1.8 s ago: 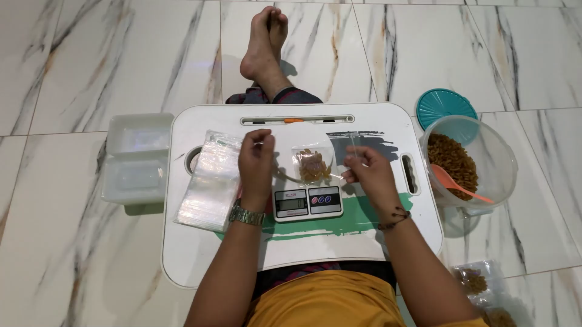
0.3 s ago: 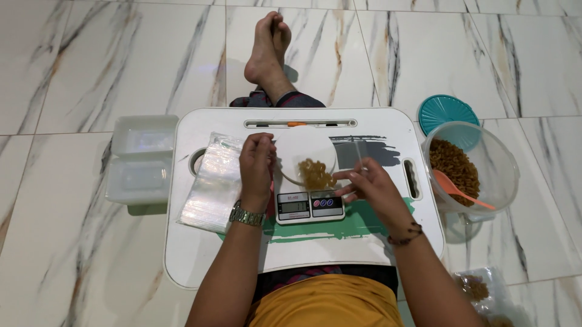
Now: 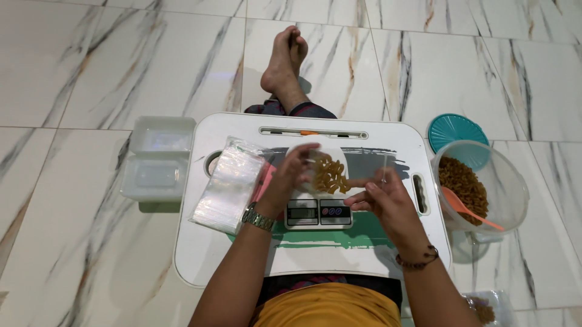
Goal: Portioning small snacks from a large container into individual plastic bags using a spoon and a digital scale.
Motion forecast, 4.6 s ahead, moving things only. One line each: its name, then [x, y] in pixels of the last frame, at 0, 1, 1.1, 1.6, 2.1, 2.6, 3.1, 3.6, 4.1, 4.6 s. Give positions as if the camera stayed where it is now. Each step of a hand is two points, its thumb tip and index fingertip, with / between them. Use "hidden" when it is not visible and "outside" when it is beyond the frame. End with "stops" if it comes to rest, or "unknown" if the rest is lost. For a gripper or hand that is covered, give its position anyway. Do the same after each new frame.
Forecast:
small clear snack bag: [338, 174] [333, 175] [335, 173] [433, 176] [545, 286] [473, 295] [467, 291] [481, 308] stops
stack of empty clear plastic bags: [228, 186] [228, 186] [228, 186] [228, 186] [228, 186] [228, 186] [228, 186] [228, 186] [216, 189] [287, 164]
left hand: [298, 158]/[314, 146] [317, 164]/[324, 167] [315, 162]/[322, 166] [303, 157]/[317, 153] [232, 160]/[248, 142] [229, 143]/[234, 167] [223, 144]/[229, 168] [230, 150]/[231, 154] [260, 164]/[231, 139] [308, 182]/[308, 148]
right hand: [372, 184]/[378, 179] [373, 168]/[351, 167] [359, 175]/[354, 160] [451, 182]/[448, 170] [567, 295]/[549, 278] [486, 302]/[478, 288] [474, 291]/[485, 285] [506, 262]/[518, 258] [476, 182]/[485, 171] [326, 165]/[322, 158]

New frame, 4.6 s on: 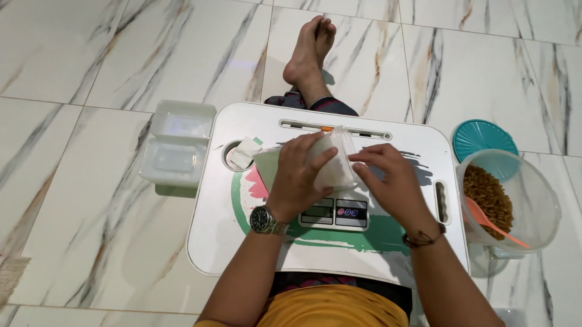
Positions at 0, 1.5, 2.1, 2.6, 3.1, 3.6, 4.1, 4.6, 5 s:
small clear snack bag: hidden [380, 165] [327, 159] [334, 161] [329, 164] [330, 169] [335, 164] [347, 178] [346, 181]
stack of empty clear plastic bags: [314, 162] [247, 173] [257, 176] stops
left hand: [332, 180]/[338, 147] [287, 158]/[266, 126] [353, 191]/[340, 186] [352, 195]/[340, 193] [348, 184]/[344, 194] [337, 180]/[333, 191] [353, 190]/[343, 181] [362, 191]/[354, 161] [366, 205]/[362, 164]
right hand: [354, 165]/[350, 158] [422, 171]/[425, 164] [348, 201]/[347, 188] [350, 199]/[347, 193] [349, 189]/[348, 193] [350, 181]/[358, 182] [353, 179]/[353, 174] [364, 189]/[361, 180] [368, 192]/[354, 188]

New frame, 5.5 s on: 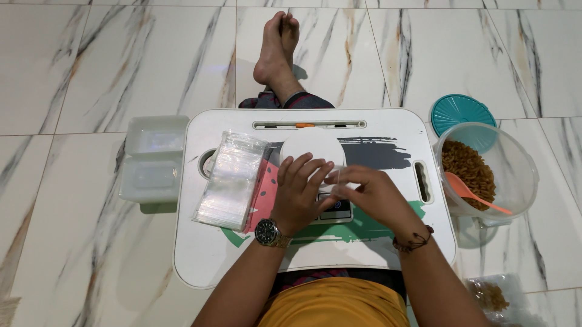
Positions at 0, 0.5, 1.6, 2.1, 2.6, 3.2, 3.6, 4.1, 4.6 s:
small clear snack bag: [323, 180] [326, 176] [332, 187] [275, 163] [268, 164] [262, 165] [265, 166] [267, 175] [289, 190]
orange plastic spoon: [472, 194] [472, 194] [472, 194] [475, 183] [452, 184] [459, 169] [462, 169] [473, 149] [369, 135]
left hand: [343, 192]/[332, 161] [337, 184]/[324, 152] [349, 201]/[339, 167] [266, 166]/[267, 132] [241, 161]/[263, 132] [228, 159]/[262, 133] [232, 159]/[266, 134] [237, 151]/[271, 128] [271, 156]/[307, 141]
right hand: [338, 191]/[330, 185] [345, 196]/[343, 162] [336, 201]/[335, 179] [455, 161]/[454, 156] [457, 193]/[461, 195] [466, 180]/[459, 184] [470, 182]/[462, 189] [486, 159]/[482, 164] [387, 137]/[385, 138]

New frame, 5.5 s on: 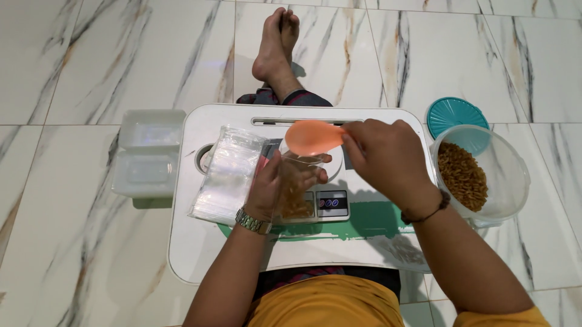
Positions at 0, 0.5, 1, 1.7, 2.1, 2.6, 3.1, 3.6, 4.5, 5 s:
small clear snack bag: [295, 191] [293, 187] [300, 187] [315, 161] [318, 156] [322, 154] [325, 155] [329, 158] [333, 153] [331, 159]
orange plastic spoon: [329, 137] [467, 143] [455, 188] [474, 194] stops
left hand: [273, 146]/[312, 141] [260, 145]/[289, 128] [269, 151]/[289, 133] [320, 167]/[312, 137] [331, 173]/[325, 162] [330, 173]/[318, 175] [325, 174]/[315, 177] [323, 167]/[321, 165] [326, 174]/[321, 183] [324, 166]/[319, 165]
right hand: [343, 135]/[343, 130] [476, 162]/[477, 151] [469, 192]/[465, 199] [327, 184]/[326, 168] [325, 185]/[327, 176] [331, 181]/[329, 173] [329, 182]/[330, 170] [326, 184]/[329, 162] [334, 185]/[341, 155] [357, 168]/[358, 162]

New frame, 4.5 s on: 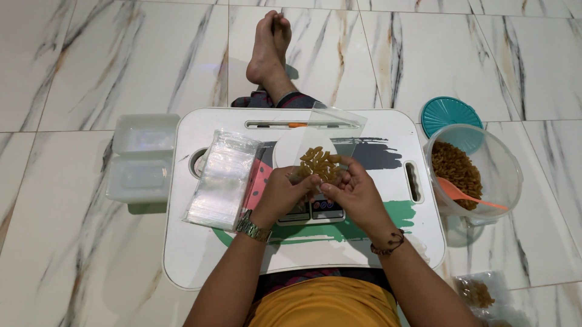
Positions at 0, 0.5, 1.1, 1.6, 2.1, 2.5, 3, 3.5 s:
small clear snack bag: [324, 156] [321, 162] [318, 164] [313, 156] [313, 156] [313, 156] [329, 158] [318, 167]
left hand: [318, 177]/[313, 186] [315, 169]/[310, 168] [306, 165]/[293, 149] [275, 151]/[272, 146] [268, 149]/[267, 146] [268, 149]/[268, 146] [272, 150]/[272, 147] [312, 170]/[310, 150]
right hand: [325, 188]/[333, 158] [348, 171]/[349, 164] [348, 167]/[348, 156] [343, 158]/[346, 153] [360, 152]/[352, 149] [358, 152]/[351, 148] [352, 165]/[356, 154] [342, 169]/[343, 162]

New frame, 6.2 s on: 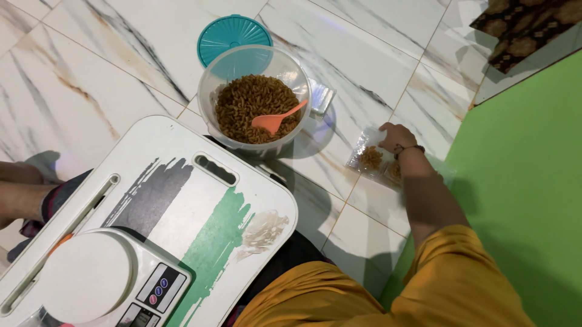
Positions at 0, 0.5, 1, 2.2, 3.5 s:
small clear plastic bag: hidden hidden hidden [96, 226] [69, 325]
right hand: [379, 143]/[381, 130] [391, 126]/[395, 113] [303, 83]/[304, 79] [118, 199]/[111, 188] [115, 310]/[121, 305]

